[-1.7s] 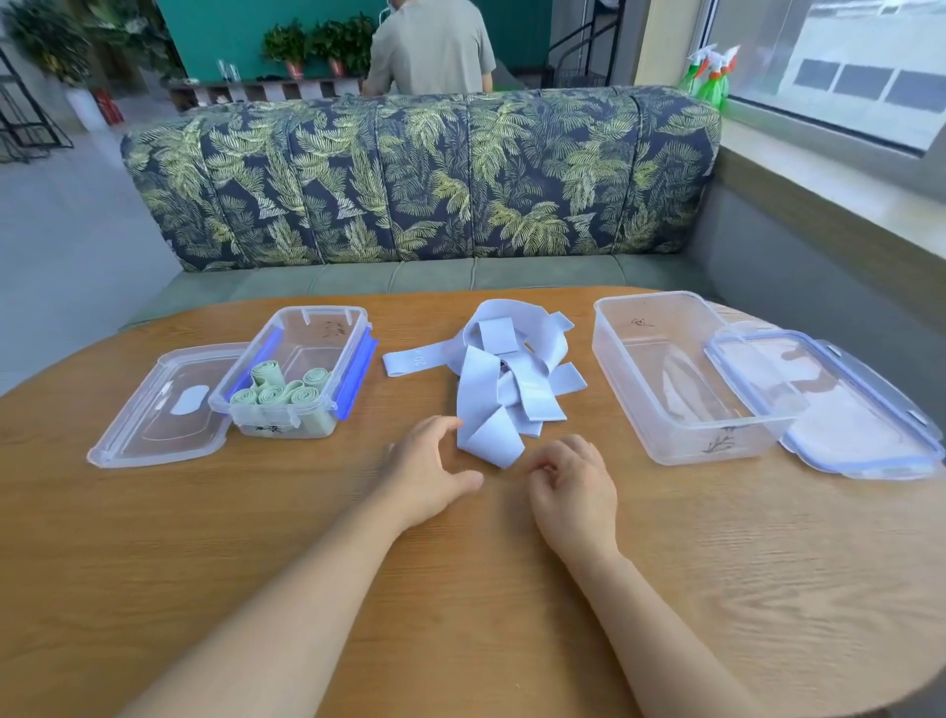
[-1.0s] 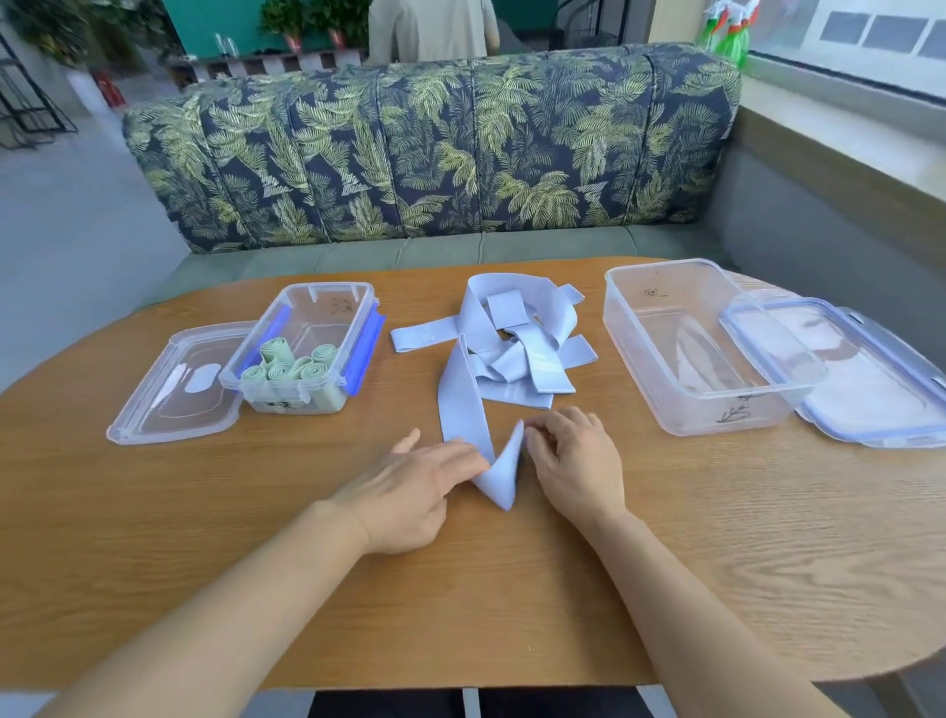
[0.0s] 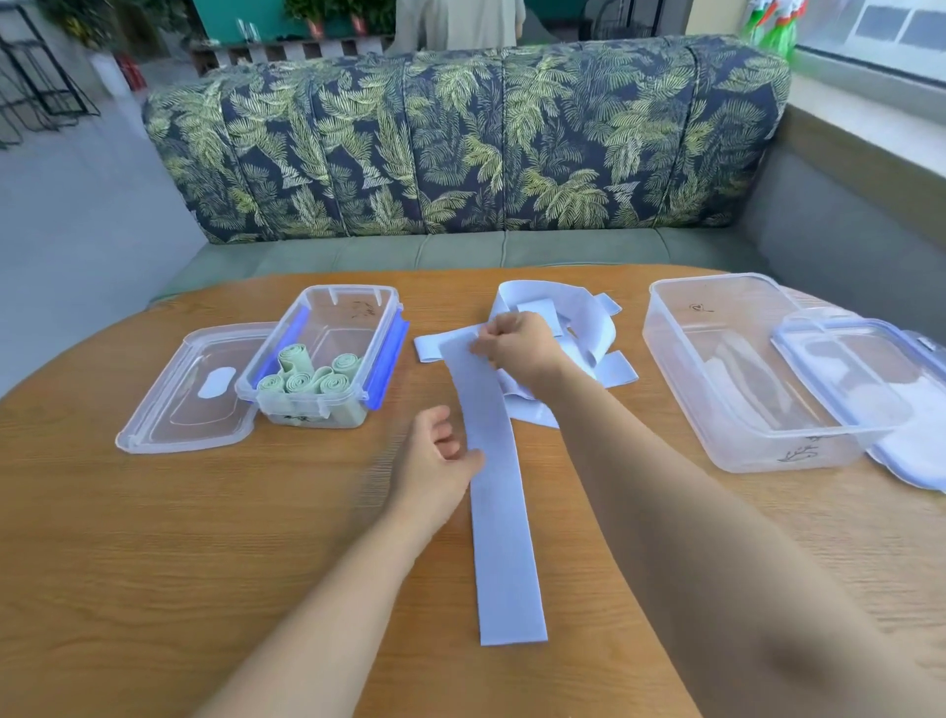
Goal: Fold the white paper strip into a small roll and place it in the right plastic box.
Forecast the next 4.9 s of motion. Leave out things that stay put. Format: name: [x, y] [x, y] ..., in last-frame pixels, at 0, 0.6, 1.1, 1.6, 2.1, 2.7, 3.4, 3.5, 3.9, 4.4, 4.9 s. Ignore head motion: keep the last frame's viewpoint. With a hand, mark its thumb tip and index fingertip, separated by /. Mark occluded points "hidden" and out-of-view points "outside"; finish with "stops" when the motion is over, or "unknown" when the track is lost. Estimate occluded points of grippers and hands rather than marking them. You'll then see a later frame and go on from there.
white paper strip: [497, 474] [475, 456] [467, 466] [459, 482] [461, 496] [461, 499] [458, 498] [456, 501] [458, 504] [461, 511] [463, 510]
left hand: [481, 452]/[456, 410] [466, 465]/[451, 444] [466, 504]/[442, 448] [442, 534]/[452, 482] [441, 573]/[454, 569] [456, 591]/[473, 577] [469, 601]/[453, 624] [471, 601]/[449, 626] [481, 613]/[478, 615] [471, 629]/[468, 619] [475, 610]/[462, 616]
right hand: [476, 349]/[480, 350] [474, 342]/[485, 340] [482, 347]/[483, 320] [513, 448]/[488, 436] [501, 542]/[486, 540] [479, 616]/[474, 597] [474, 597]/[483, 610] [475, 597]/[490, 613] [474, 598]/[498, 615] [480, 602]/[496, 614] [481, 599]/[499, 607]

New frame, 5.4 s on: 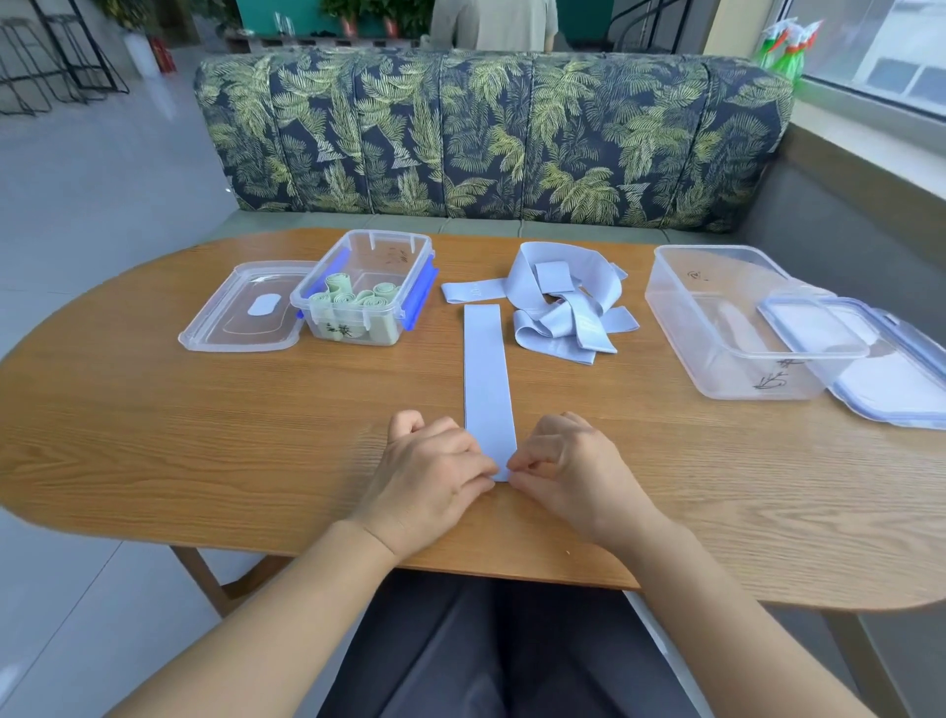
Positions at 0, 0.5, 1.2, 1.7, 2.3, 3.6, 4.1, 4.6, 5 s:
left hand: [497, 474]/[492, 477] [501, 481]/[497, 480] [501, 491]/[485, 487] [498, 490]/[488, 497] [488, 483]/[487, 492] [498, 483]/[489, 495] [500, 476]/[495, 491] [503, 471]/[477, 476] [501, 468]/[473, 477]
right hand: [511, 473]/[506, 471] [509, 473]/[507, 474] [511, 487]/[511, 487] [513, 484]/[518, 499] [508, 484]/[511, 493] [508, 487]/[504, 484] [509, 461]/[512, 475] [515, 468]/[513, 475] [523, 482]/[512, 489]

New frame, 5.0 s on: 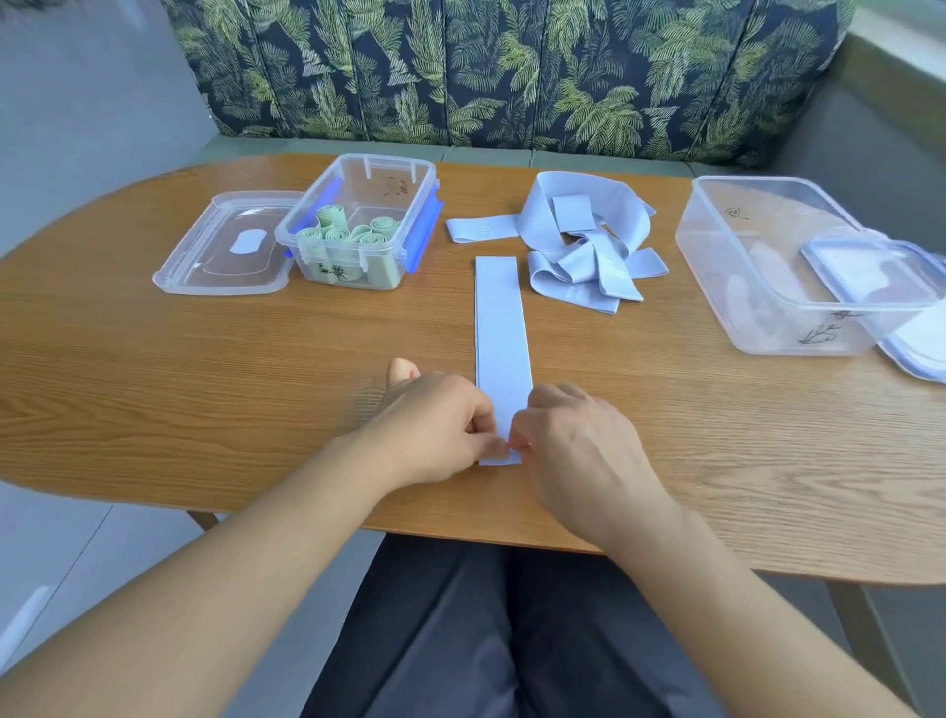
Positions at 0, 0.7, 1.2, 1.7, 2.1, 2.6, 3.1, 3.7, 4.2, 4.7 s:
left hand: [516, 428]/[485, 437] [502, 441]/[500, 441] [490, 405]/[507, 401] [481, 413]/[488, 419] [492, 411]/[484, 402] [480, 401]/[480, 399] [490, 396]/[483, 394] [495, 405]/[509, 402] [499, 412]/[510, 402] [493, 405]/[511, 401]
right hand: [540, 444]/[528, 452] [549, 444]/[535, 472] [542, 436]/[533, 462] [537, 438]/[533, 462] [539, 443]/[527, 455] [541, 421]/[518, 430] [537, 426]/[522, 438] [538, 451]/[517, 443] [540, 427]/[529, 433] [536, 427]/[526, 419]

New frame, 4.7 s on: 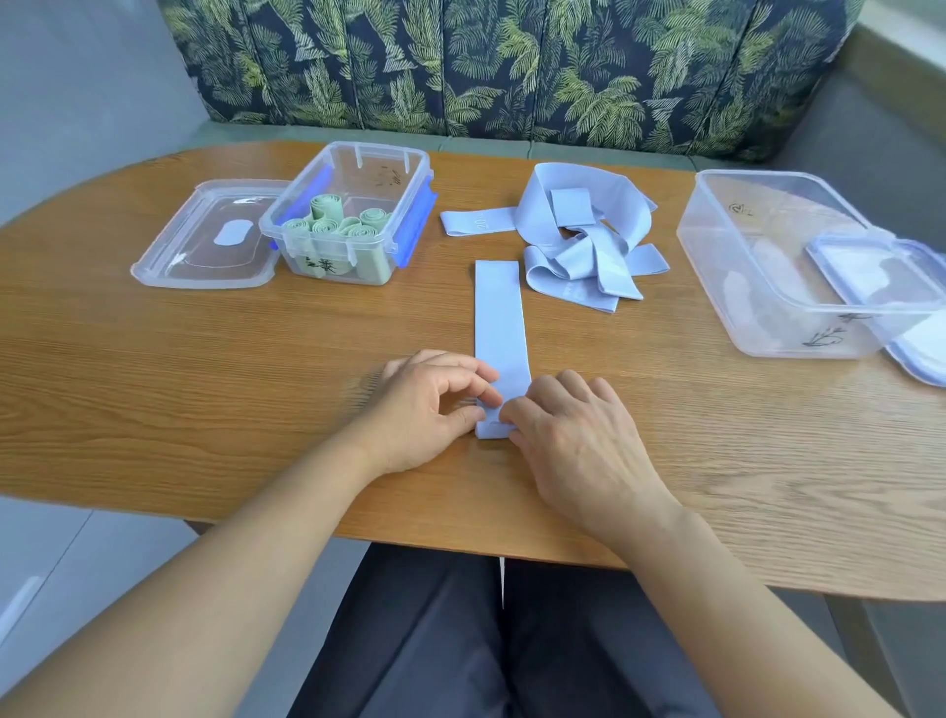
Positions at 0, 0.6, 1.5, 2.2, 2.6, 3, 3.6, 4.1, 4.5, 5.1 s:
left hand: [485, 407]/[504, 404] [486, 387]/[505, 392] [483, 380]/[505, 370] [473, 385]/[490, 366] [497, 394]/[493, 387] [500, 401]/[489, 387] [504, 409]/[495, 402] [508, 400]/[503, 388] [486, 396]/[494, 375] [489, 387]/[496, 350]
right hand: [529, 431]/[519, 422] [533, 428]/[528, 431] [545, 406]/[525, 413] [522, 407]/[505, 396] [535, 397]/[529, 379] [530, 382]/[522, 374] [528, 398]/[522, 392] [535, 411]/[529, 389] [533, 388]/[531, 374] [532, 379]/[529, 369]

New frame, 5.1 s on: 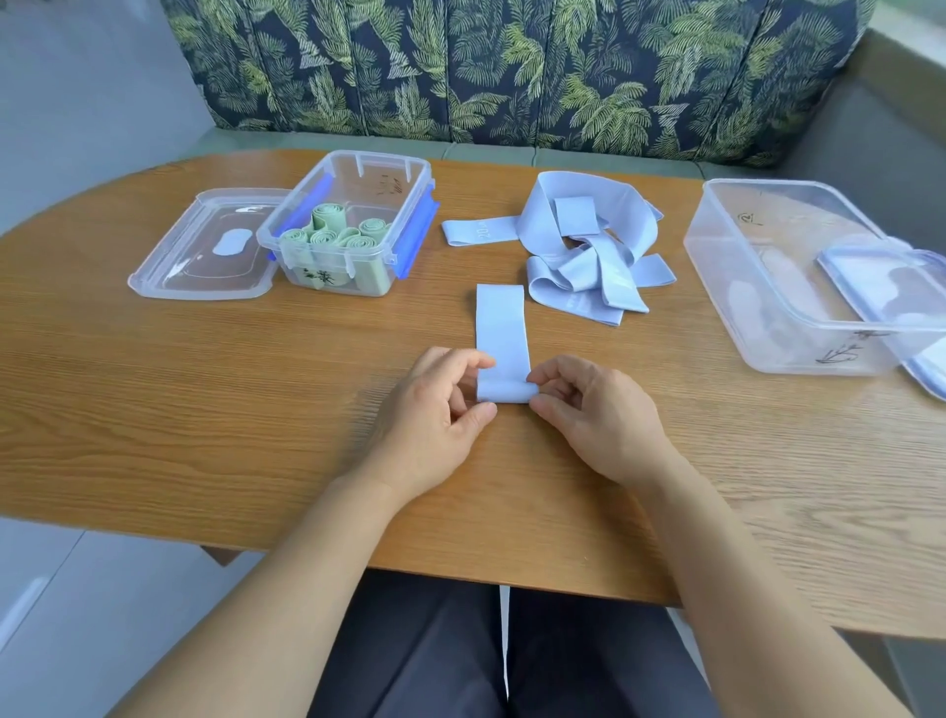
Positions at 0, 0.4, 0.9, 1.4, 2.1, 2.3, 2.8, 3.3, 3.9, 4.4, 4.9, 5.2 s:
white paper strip: [504, 352] [502, 361] [504, 377] [499, 372] [496, 364] [497, 363] [497, 357] [498, 351] [496, 343] [497, 341] [508, 397] [511, 409]
left hand: [489, 404]/[496, 366] [489, 395]/[497, 378] [490, 414]/[496, 398] [494, 420]/[500, 393] [488, 396]/[492, 378] [491, 401]/[492, 380] [484, 393]/[489, 372] [487, 378]/[490, 348] [477, 363]/[485, 345] [477, 368]/[486, 341] [485, 418]/[497, 394] [487, 420]/[495, 398]
right hand: [534, 396]/[530, 386] [538, 386]/[533, 391] [537, 407]/[539, 402] [537, 388]/[537, 401] [529, 397]/[526, 380] [530, 394]/[527, 380] [527, 383]/[529, 364] [525, 380]/[521, 356] [524, 377]/[521, 344] [523, 363]/[520, 345] [536, 416]/[534, 400] [540, 420]/[539, 401]

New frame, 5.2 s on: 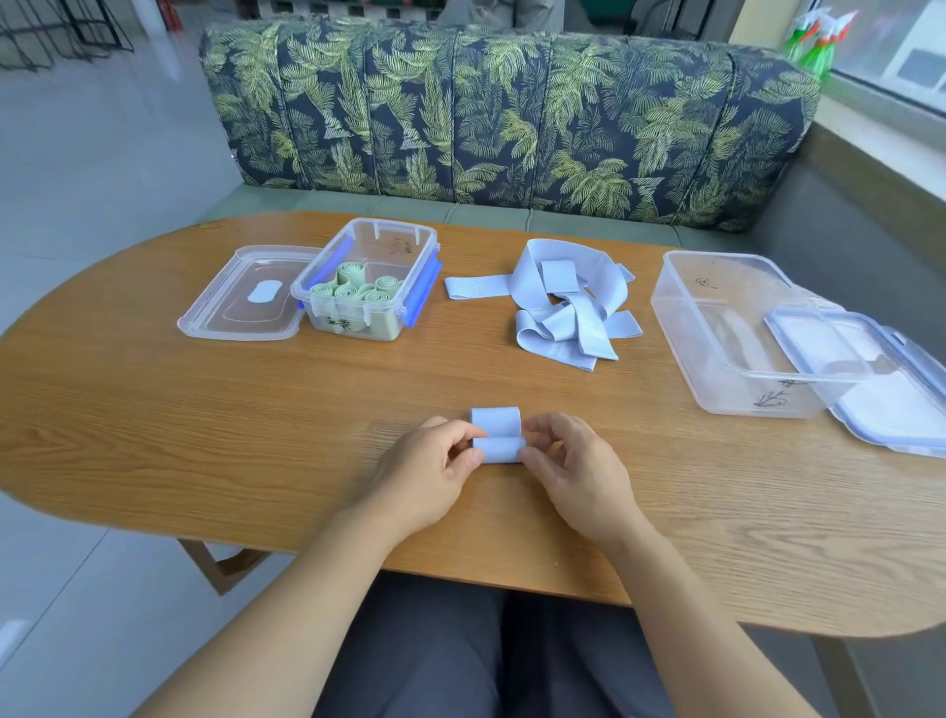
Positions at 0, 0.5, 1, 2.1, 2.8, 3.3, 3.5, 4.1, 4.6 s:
white paper strip: [498, 438] [500, 436] [497, 431] [496, 419] [495, 414] [499, 410] [517, 410] [618, 421] [691, 363]
left hand: [478, 447]/[485, 429] [490, 452]/[492, 428] [485, 436]/[491, 421] [484, 436]/[490, 414] [484, 417]/[489, 404] [494, 415]/[497, 402] [511, 412]/[514, 400] [626, 423]/[639, 387] [706, 383]/[716, 374]
right hand: [522, 448]/[522, 432] [522, 448]/[517, 433] [522, 445]/[514, 428] [520, 426]/[519, 412] [507, 414]/[510, 371] [515, 407]/[510, 400] [531, 402]/[528, 395] [634, 410]/[627, 409] [719, 375]/[702, 337]

